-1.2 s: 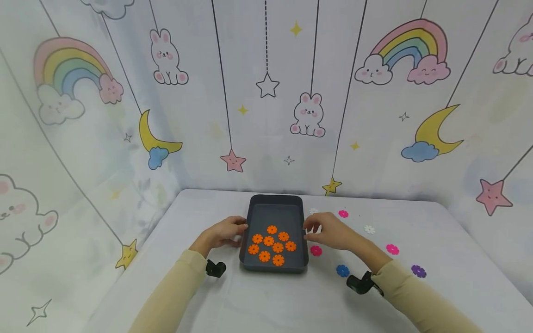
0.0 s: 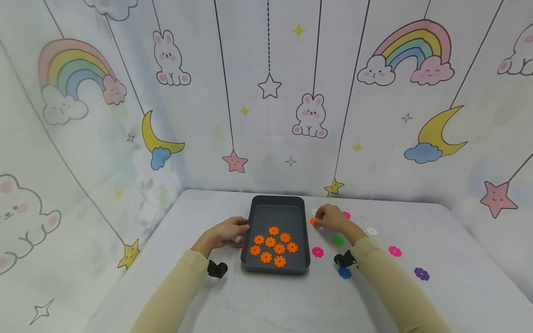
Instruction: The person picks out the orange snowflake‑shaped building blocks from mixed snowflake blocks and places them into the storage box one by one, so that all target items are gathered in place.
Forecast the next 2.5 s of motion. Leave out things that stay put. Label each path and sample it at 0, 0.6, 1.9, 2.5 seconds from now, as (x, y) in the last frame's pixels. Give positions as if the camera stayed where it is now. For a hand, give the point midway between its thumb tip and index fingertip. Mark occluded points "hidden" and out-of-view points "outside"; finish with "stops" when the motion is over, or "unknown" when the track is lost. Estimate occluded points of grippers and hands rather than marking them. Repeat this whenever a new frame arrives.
orange snowflake block: (314, 221) (316, 222) (286, 223) hidden
right hand: (317, 222) (320, 220) (289, 222) unknown

